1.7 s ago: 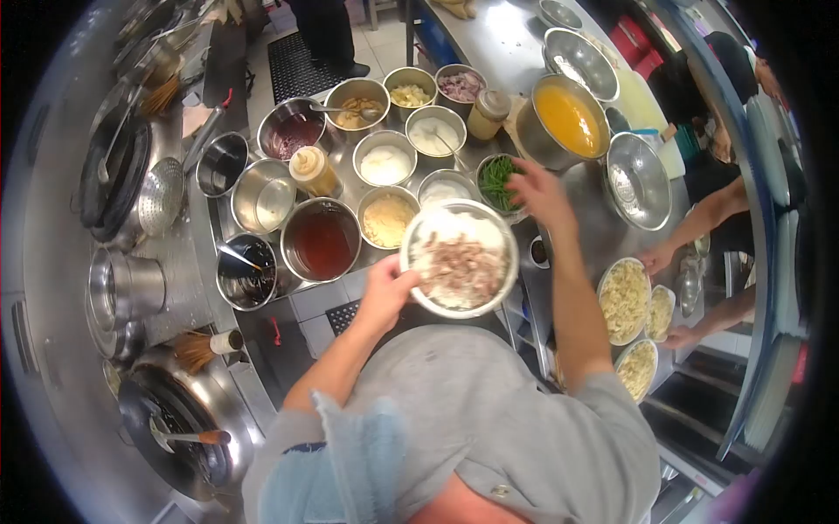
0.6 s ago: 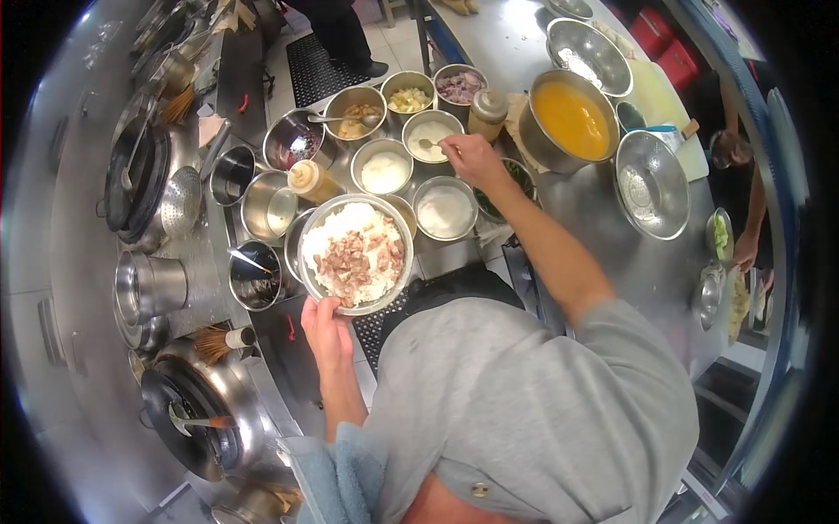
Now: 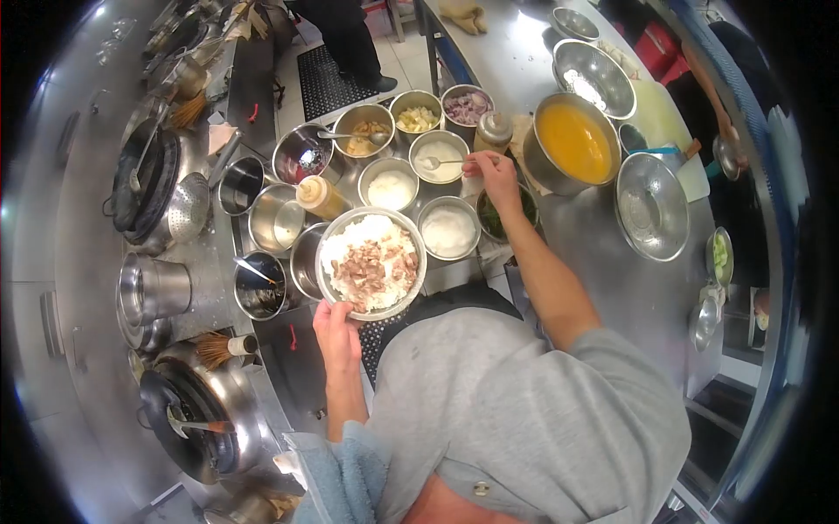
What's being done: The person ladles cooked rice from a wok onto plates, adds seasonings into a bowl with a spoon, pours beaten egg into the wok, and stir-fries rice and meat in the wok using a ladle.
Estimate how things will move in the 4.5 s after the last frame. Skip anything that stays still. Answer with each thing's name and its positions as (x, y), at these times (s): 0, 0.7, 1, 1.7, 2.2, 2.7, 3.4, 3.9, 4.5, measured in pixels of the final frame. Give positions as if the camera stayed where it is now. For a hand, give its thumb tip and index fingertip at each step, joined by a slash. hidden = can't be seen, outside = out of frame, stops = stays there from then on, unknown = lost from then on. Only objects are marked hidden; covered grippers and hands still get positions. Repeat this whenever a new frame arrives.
metal bowl of rice and meat: (371, 263) (398, 252) (369, 304) (383, 308) (330, 346) (327, 343) (351, 339) (337, 351) (365, 341)
long metal seasoning spoon: (452, 161) (458, 199) (461, 220) (459, 257) (402, 255) (411, 247) (403, 239) (409, 245) hidden
left hand: (347, 304)/(346, 289) (371, 288)/(370, 280) (351, 344)/(347, 330) (364, 336)/(363, 326) (319, 370)/(318, 359) (321, 370)/(318, 358) (342, 362)/(340, 348) (332, 376)/(329, 362) (346, 357)/(342, 337)
right hand: (479, 154)/(468, 158) (502, 183)/(494, 190) (471, 213)/(466, 214) (497, 232)/(481, 241) (408, 245)/(410, 244) (422, 231)/(419, 235) (411, 226)/(413, 226) (426, 225)/(423, 231) (404, 218)/(410, 211)

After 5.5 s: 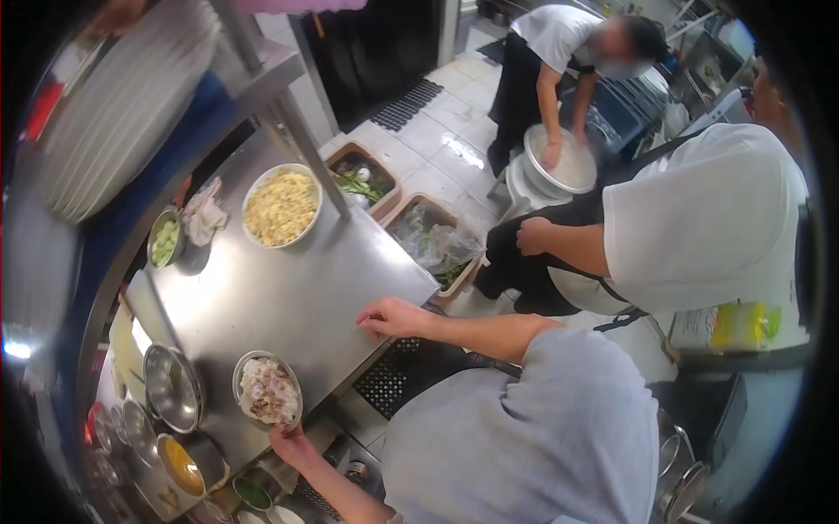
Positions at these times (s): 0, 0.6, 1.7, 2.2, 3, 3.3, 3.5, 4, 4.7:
metal bowl of rice and meat: (267, 390) (242, 276) stops
steel ladle with wooden handle: hidden hidden (562, 501) outside outside outside outside (551, 495) (551, 495)
left hand: (277, 428)/(273, 416) (331, 449)/(327, 441) (504, 422)/(505, 426) (569, 486)/(575, 492) (562, 489)/(571, 497) (517, 462)/(517, 471) (512, 448)/(509, 457) (458, 412)/(450, 419) (353, 312)/(346, 317)
right hand: (366, 325)/(360, 322) (333, 410)/(326, 408) (550, 486)/(550, 489) outside outside outside (540, 521)/(542, 521) (503, 508)/(500, 521) (145, 132)/(132, 131)

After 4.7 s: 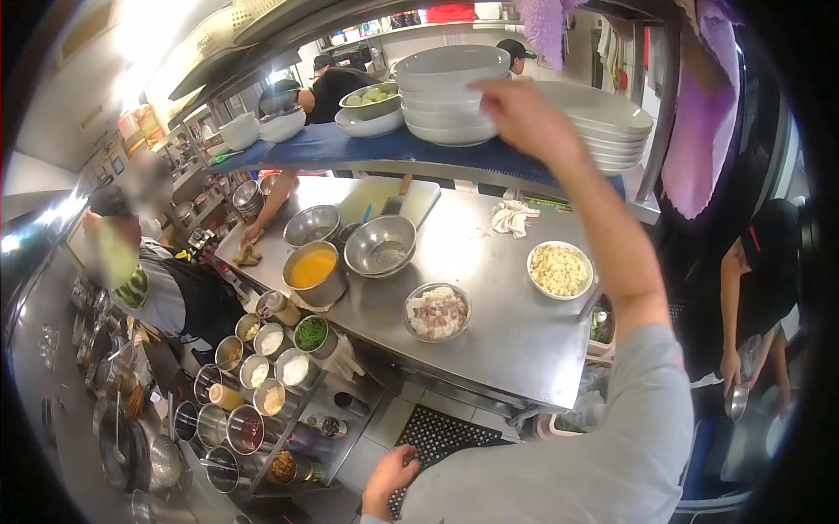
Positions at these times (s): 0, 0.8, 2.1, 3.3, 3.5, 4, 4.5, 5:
large white oval plate: (593, 106) (540, 111) (330, 173) hidden hidden hidden hidden hidden
left hand: (417, 462)/(414, 452) (390, 444)/(390, 435) (363, 454)/(363, 447) outside outside outside outside outside
right hand: (485, 102)/(474, 84) (567, 115)/(578, 112) (388, 38)/(395, 42) outside (328, 494)/(325, 496) (299, 521)/(300, 517) outside outside

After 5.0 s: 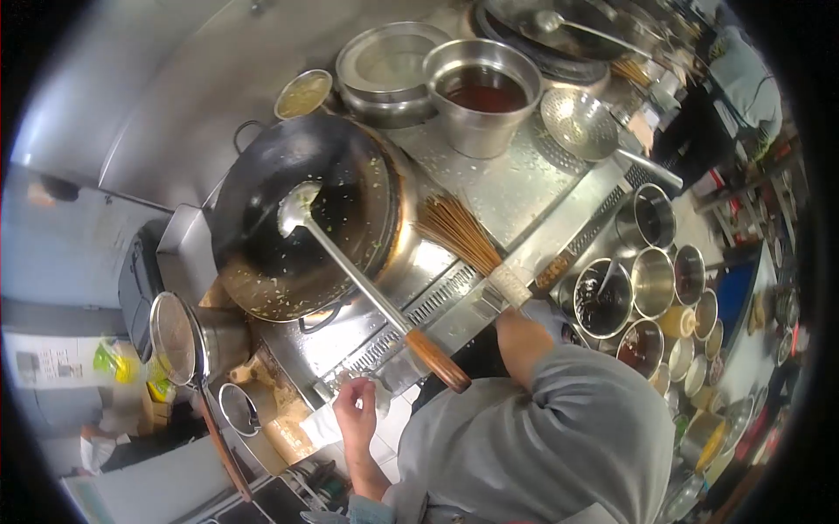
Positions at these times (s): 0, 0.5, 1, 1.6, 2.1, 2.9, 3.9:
steel ladle with wooden handle: (370, 286) (370, 286) (374, 269) (384, 273) (509, 157) (470, 200) (451, 343)
left hand: (369, 385)/(366, 382) (326, 371)/(316, 363) (332, 324)/(330, 328) (343, 316)/(339, 322) (345, 392)/(338, 382) (372, 401)/(372, 396) (468, 456)/(473, 445)
right hand: (482, 285)/(483, 290) (474, 327)/(467, 343) (377, 353)/(367, 326) (418, 374)/(388, 345) (486, 199)/(494, 197) (477, 264)/(457, 262) (459, 439)/(453, 414)

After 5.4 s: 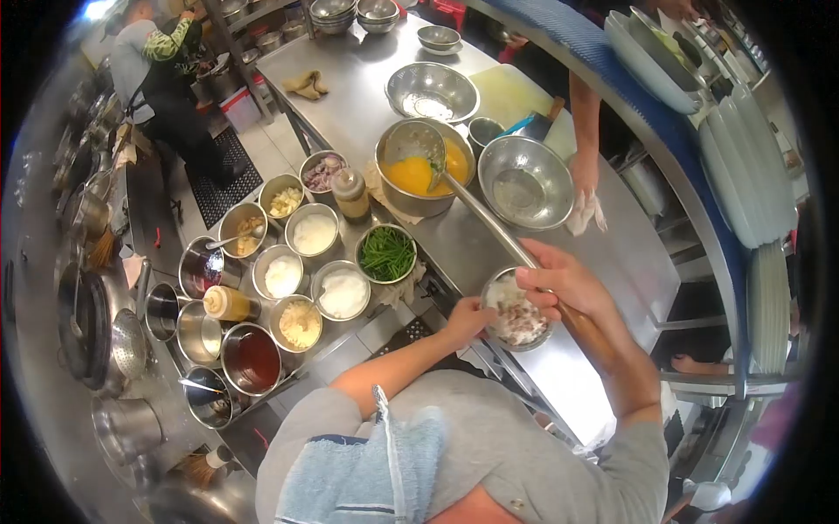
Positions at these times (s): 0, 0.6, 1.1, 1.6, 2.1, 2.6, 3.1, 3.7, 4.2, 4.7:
metal bowl of rice and meat: (518, 309) (426, 324) (403, 321) (368, 308) (372, 185) (436, 167) (217, 442) outside outside (264, 510)
steel ladle with wooden handle: (505, 238) (524, 244) (531, 238) (548, 238) (609, 200) (650, 309) outside outside outside outside
left hand: (495, 312)/(500, 309) (395, 348)/(400, 337) (373, 352)/(378, 338) (337, 342)/(342, 331) (342, 208)/(350, 197) (420, 189)/(420, 179) (239, 478)/(230, 467) outside outside outside
right hand: (519, 271)/(508, 261) (541, 256)/(541, 262) (544, 245)/(553, 250) (567, 238)/(554, 243) (635, 201)/(606, 206) (687, 308)/(651, 321) outside outside outside outside

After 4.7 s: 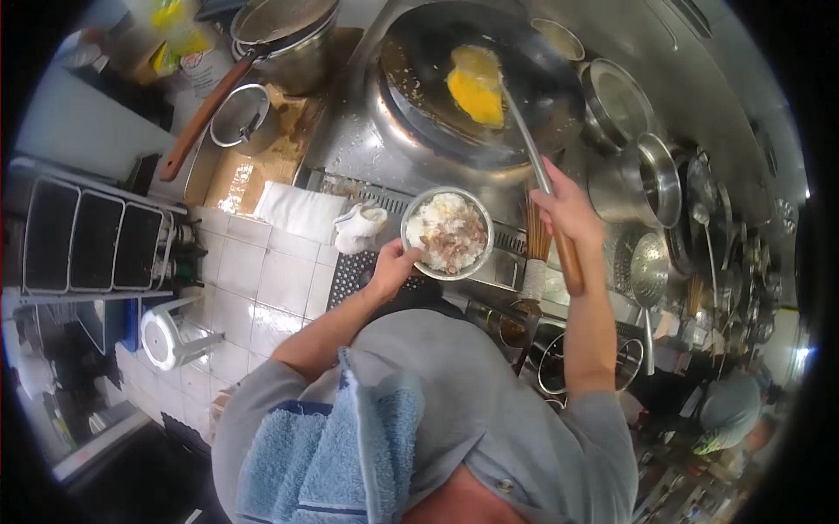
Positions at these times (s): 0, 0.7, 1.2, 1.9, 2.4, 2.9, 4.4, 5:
metal bowl of rice and meat: (447, 233) (446, 238) (449, 236) (449, 236) (449, 236) (449, 236) (458, 242) (461, 245)
steel ladle with wooden handle: (539, 170) (523, 136) (554, 179) (516, 140) (547, 169) (544, 163) (528, 152) (551, 176)
left hand: (421, 252)/(426, 247) (402, 224)/(407, 200) (383, 196)/(381, 197) (411, 233)/(416, 222) (402, 237)/(404, 225) (406, 192)/(409, 190) (424, 227)/(421, 215) (423, 250)/(427, 242)
right hand: (538, 204)/(543, 163) (522, 168)/(529, 133) (559, 196)/(569, 153) (530, 182)/(528, 134) (567, 217)/(561, 166) (555, 209)/(559, 166) (523, 171)/(534, 137) (542, 200)/(550, 161)

